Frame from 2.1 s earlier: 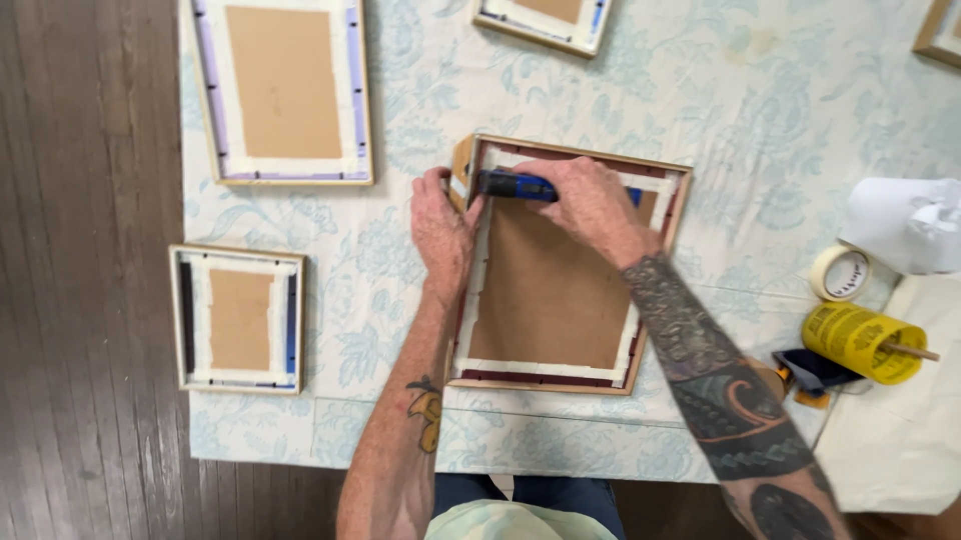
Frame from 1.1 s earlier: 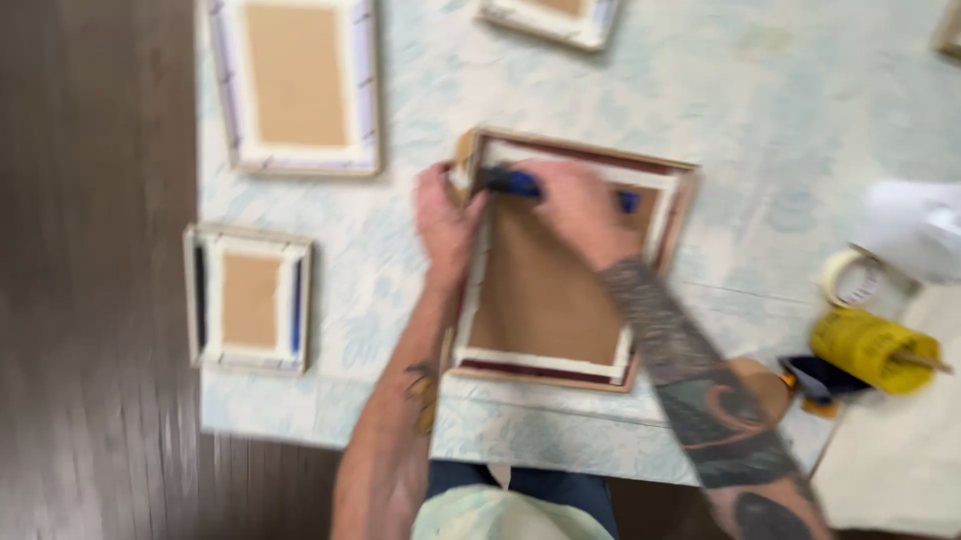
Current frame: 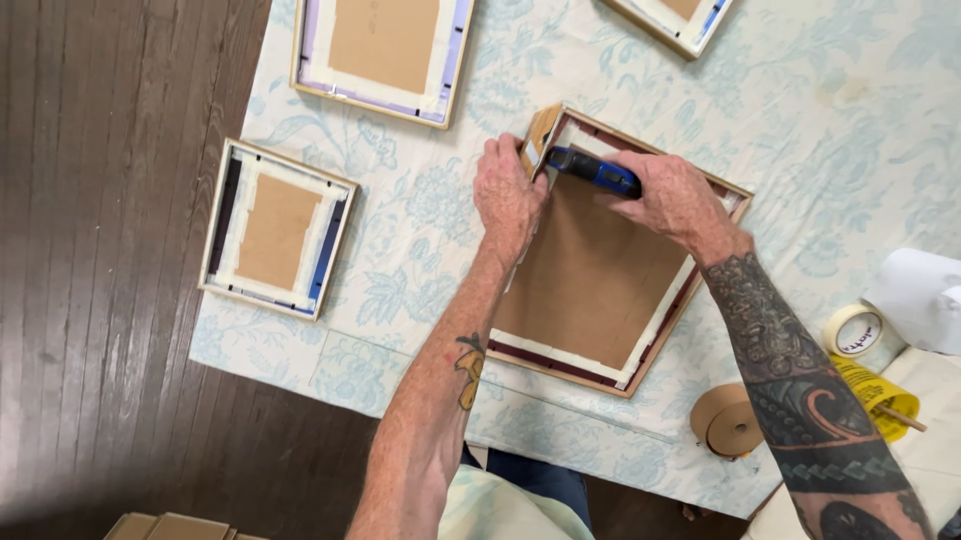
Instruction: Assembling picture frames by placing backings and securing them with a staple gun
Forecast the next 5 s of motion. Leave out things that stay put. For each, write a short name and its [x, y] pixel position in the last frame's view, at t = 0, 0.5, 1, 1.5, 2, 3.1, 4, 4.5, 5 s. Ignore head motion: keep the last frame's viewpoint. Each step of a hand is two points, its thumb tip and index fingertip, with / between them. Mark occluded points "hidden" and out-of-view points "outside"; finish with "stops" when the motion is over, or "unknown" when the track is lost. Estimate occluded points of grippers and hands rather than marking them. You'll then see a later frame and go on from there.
blue staple gun: [604, 174] [601, 177] [602, 171] [572, 269] [557, 277] [558, 268] [557, 269] [586, 297] [550, 312]
long wooden block: [535, 153] [534, 149] [533, 140] [515, 191] [513, 193] [515, 192] [521, 186] [519, 191] [503, 220]
left hand: [544, 180]/[520, 152] [532, 176]/[515, 152] [516, 162]/[511, 148] [515, 271]/[491, 221] [506, 269]/[488, 223] [510, 265]/[487, 234] [504, 263]/[485, 238] [505, 264]/[488, 230] [487, 299]/[473, 252]
right hand: [606, 201]/[603, 167] [608, 198]/[621, 193] [618, 203]/[623, 189] [586, 297]/[585, 281] [576, 303]/[569, 279] [584, 299]/[574, 272] [576, 293]/[581, 290] [593, 322]/[592, 307] [572, 339]/[566, 320]

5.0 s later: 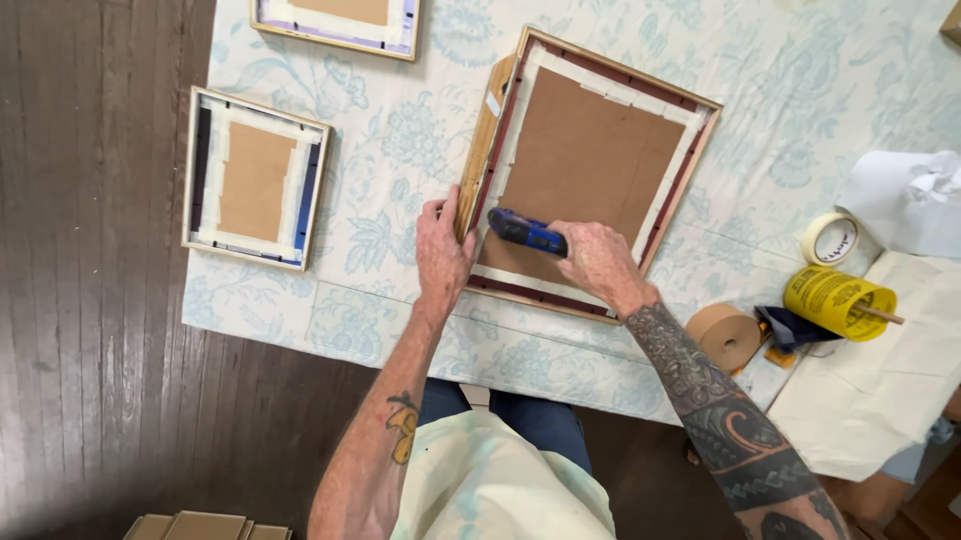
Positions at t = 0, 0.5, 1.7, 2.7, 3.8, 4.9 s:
blue staple gun: [536, 235] [510, 271] [517, 269] [511, 268] [724, 269] [735, 268]
long wooden block: [482, 150] [480, 158] [482, 166] [482, 161] [484, 151] [473, 132]
left hand: [474, 234]/[455, 185] [465, 262]/[451, 208] [470, 266]/[453, 214] [469, 269]/[453, 230] [486, 225]/[456, 199] [473, 172]/[452, 151]
right hand: [560, 260]/[553, 242] [530, 293]/[529, 273] [529, 291]/[530, 272] [527, 293]/[537, 280] [718, 260]/[710, 274] [531, 125]/[522, 94]

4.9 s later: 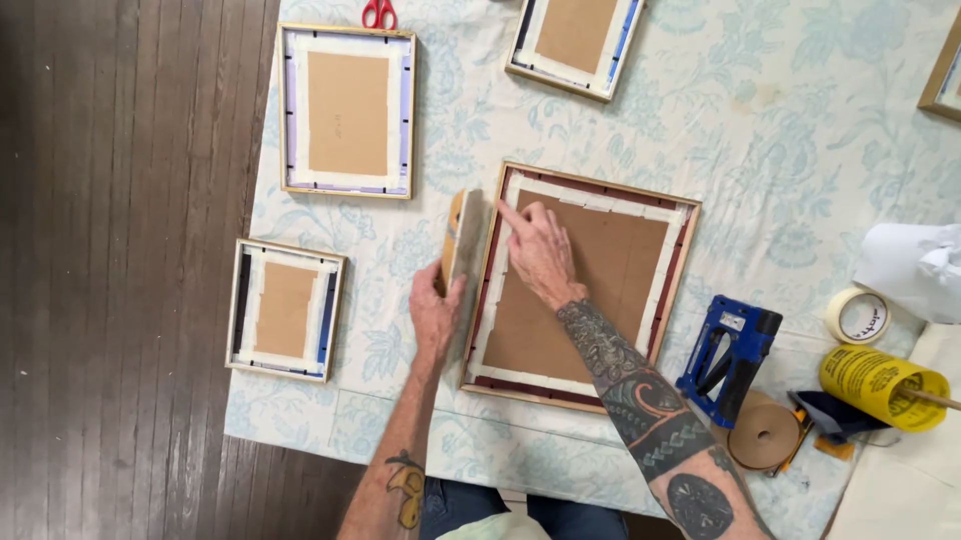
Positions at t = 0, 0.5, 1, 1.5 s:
blue staple gun: [730, 357] [730, 357] [735, 363] [743, 404]
long wooden block: [459, 247] [416, 258] [420, 292] [420, 292]
large wooden frame with maroon mat: [578, 291] [578, 291] [575, 297] [648, 255]
left hand: [464, 280]/[446, 263] [428, 286]/[397, 258] [475, 343]/[471, 314] [538, 283]/[539, 260]
right hand: [513, 235]/[502, 210] [515, 238]/[503, 204] [733, 366]/[766, 361] [741, 400]/[795, 394]

